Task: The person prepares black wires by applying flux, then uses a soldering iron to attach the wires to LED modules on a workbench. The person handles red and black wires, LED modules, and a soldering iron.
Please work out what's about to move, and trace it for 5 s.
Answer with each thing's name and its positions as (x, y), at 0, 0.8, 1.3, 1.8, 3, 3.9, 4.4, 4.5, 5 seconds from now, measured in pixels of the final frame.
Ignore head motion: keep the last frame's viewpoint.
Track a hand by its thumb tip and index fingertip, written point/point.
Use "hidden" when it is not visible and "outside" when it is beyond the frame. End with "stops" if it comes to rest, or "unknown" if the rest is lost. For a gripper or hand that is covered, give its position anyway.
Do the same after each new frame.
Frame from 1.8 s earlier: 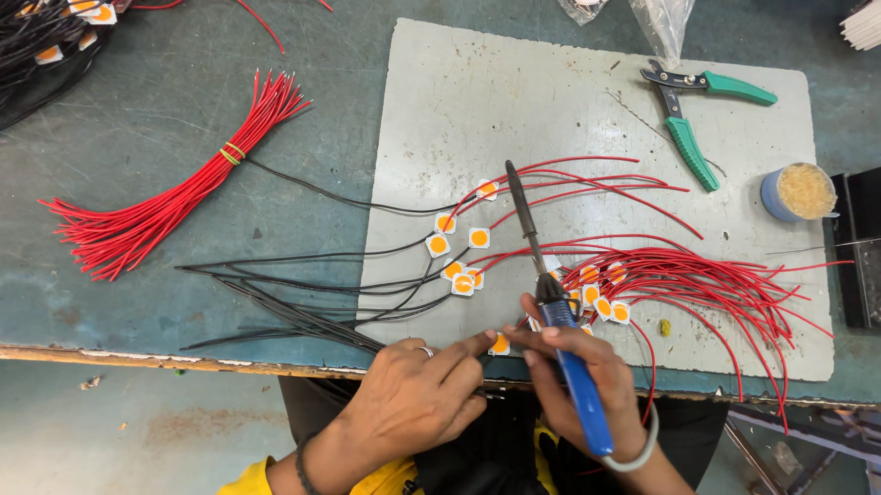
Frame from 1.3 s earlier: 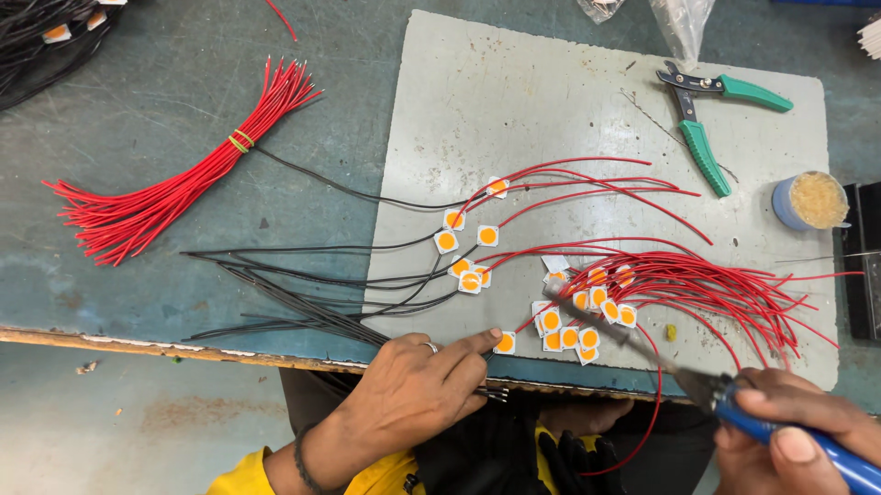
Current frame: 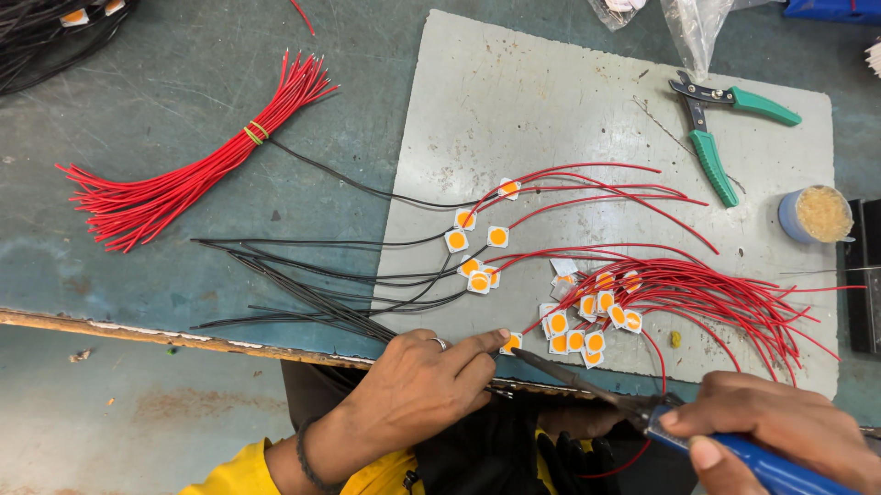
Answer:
blue soldering iron: (670, 421) (621, 307) (569, 326) (569, 332) (665, 362) (659, 432) (653, 431) (671, 430) (647, 422)
bunch of black wires: (341, 315) (334, 331) (334, 335) (337, 328) (350, 321) stops
white and orange LED module: (511, 342) (489, 275) stops
left hand: (483, 392)/(469, 371) (460, 322)/(458, 300) (470, 359)/(472, 342) (475, 388)/(481, 367) (488, 402)/(482, 376) (485, 400)/(476, 375) stops
right hand: (686, 425)/(680, 412) (597, 355)/(606, 326) (527, 357)/(561, 343) (529, 366)/(559, 347) (624, 390)/(670, 366) (690, 443)/(688, 433) (683, 440)/(683, 425) (686, 439)/(685, 420) (672, 434)/(673, 420)

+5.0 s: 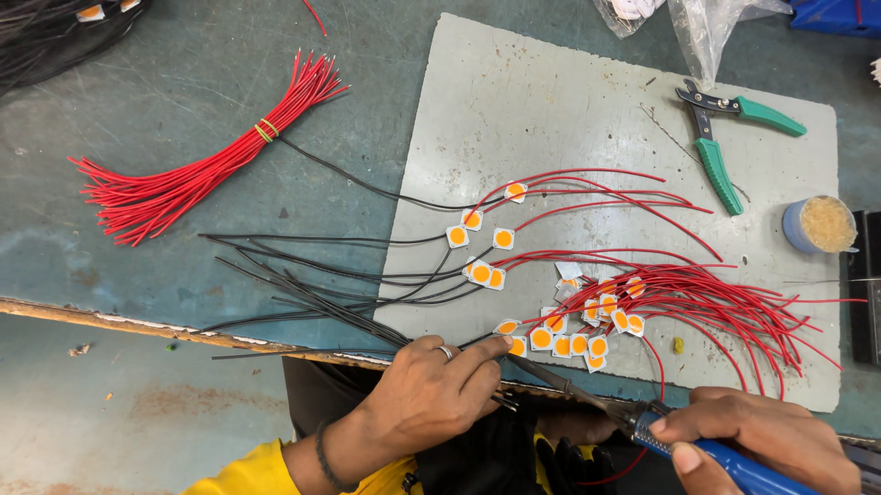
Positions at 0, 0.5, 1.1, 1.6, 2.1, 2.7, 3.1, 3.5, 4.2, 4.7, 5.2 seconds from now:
blue soldering iron: (651, 429) (670, 431) (676, 392) (668, 380) (522, 293) (532, 267) (516, 273) (486, 237) (593, 262) (707, 327) (704, 354)
bunch of black wires: (355, 318) (356, 317) (340, 337) (325, 330) (313, 334) (306, 337) (306, 339) (293, 348) (326, 365) (361, 397) (395, 390)
white and orange LED module: (508, 327) (508, 327) (508, 327) (508, 327) (494, 317) (488, 310) (482, 304) (487, 306) (496, 308) (495, 322) (495, 322)
white and orange LED module: (516, 346) (516, 347) (527, 311) stops
left hand: (491, 406)/(479, 378) (491, 406)/(482, 379) (466, 373)/(480, 333) (468, 305)/(470, 301) (435, 269)/(453, 274) (422, 268)/(448, 255) (421, 270)/(444, 251) (390, 284)/(413, 277) (476, 351)/(467, 319) (485, 358)/(484, 348) (516, 398)/(506, 395)
right hand: (677, 442)/(678, 428) (706, 444)/(700, 432) (723, 422)/(713, 401) (704, 411)/(698, 380) (453, 347)/(500, 325) (472, 319)/(507, 293) (479, 323)/(496, 296) (440, 305)/(470, 260) (503, 333)/(587, 285) (603, 372)/(692, 353) (621, 388)/(697, 377)

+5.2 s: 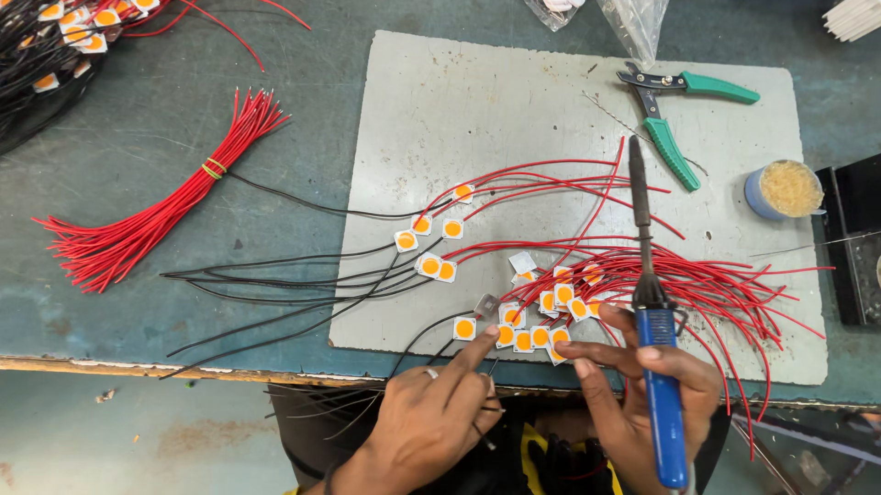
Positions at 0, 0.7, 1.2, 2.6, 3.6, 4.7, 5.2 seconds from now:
blue soldering iron: (655, 326) (739, 335) (740, 382) (669, 385) (601, 391) (588, 386) (762, 342)
bunch of black wires: (361, 396) (365, 391) (365, 389) (368, 389) (304, 330) (305, 329) (314, 316)
white and orange LED module: (504, 334) (504, 334) (504, 332) (503, 332) (461, 341) (461, 339) (467, 335)
left hand: (483, 392)/(470, 389) (491, 380)/(478, 370) (493, 376)/(479, 366) (495, 377)/(478, 370) (430, 375)/(427, 364) (429, 373)/(429, 361) (435, 373)/(433, 351)
right hand: (583, 370)/(649, 349) (715, 371)/(753, 350) (795, 408)/(775, 374) (692, 387)/(682, 372) (628, 400)/(625, 379) (617, 395)/(612, 379) (827, 352)/(796, 347)

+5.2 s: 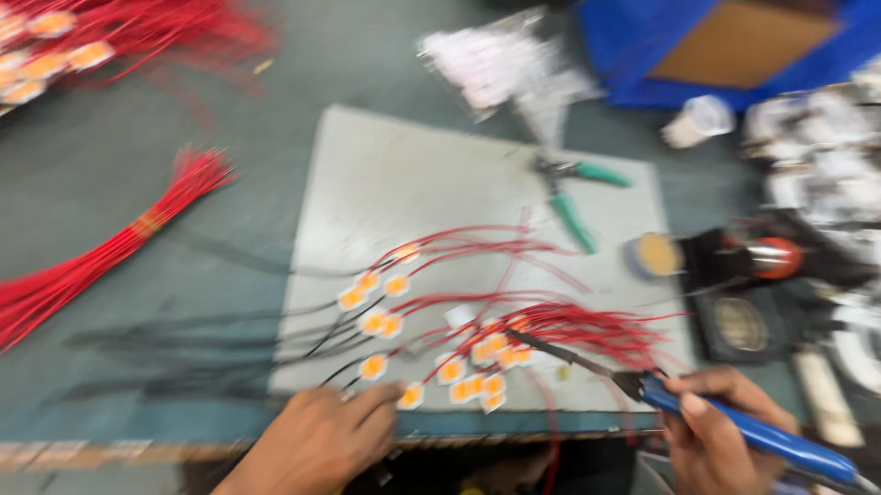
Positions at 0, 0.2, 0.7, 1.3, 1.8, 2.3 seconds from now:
blue soldering iron: (655, 392) (708, 344) (673, 243) (663, 242) (717, 353) outside
bunch of black wires: (248, 381) (225, 391) (235, 406) (249, 406) hidden hidden
white and orange LED module: (410, 396) (400, 402) (408, 415) (412, 403) (398, 417) (360, 417)
left hand: (375, 437)/(375, 414) (368, 415)/(371, 408) (372, 434)/(376, 428) (388, 432)/(382, 427) (373, 429)/(371, 425) (323, 443)/(336, 435)
right hand: (700, 399)/(679, 395) (737, 346)/(724, 338) (648, 267)/(660, 241) (651, 281)/(647, 251) (681, 384)/(703, 354) outside

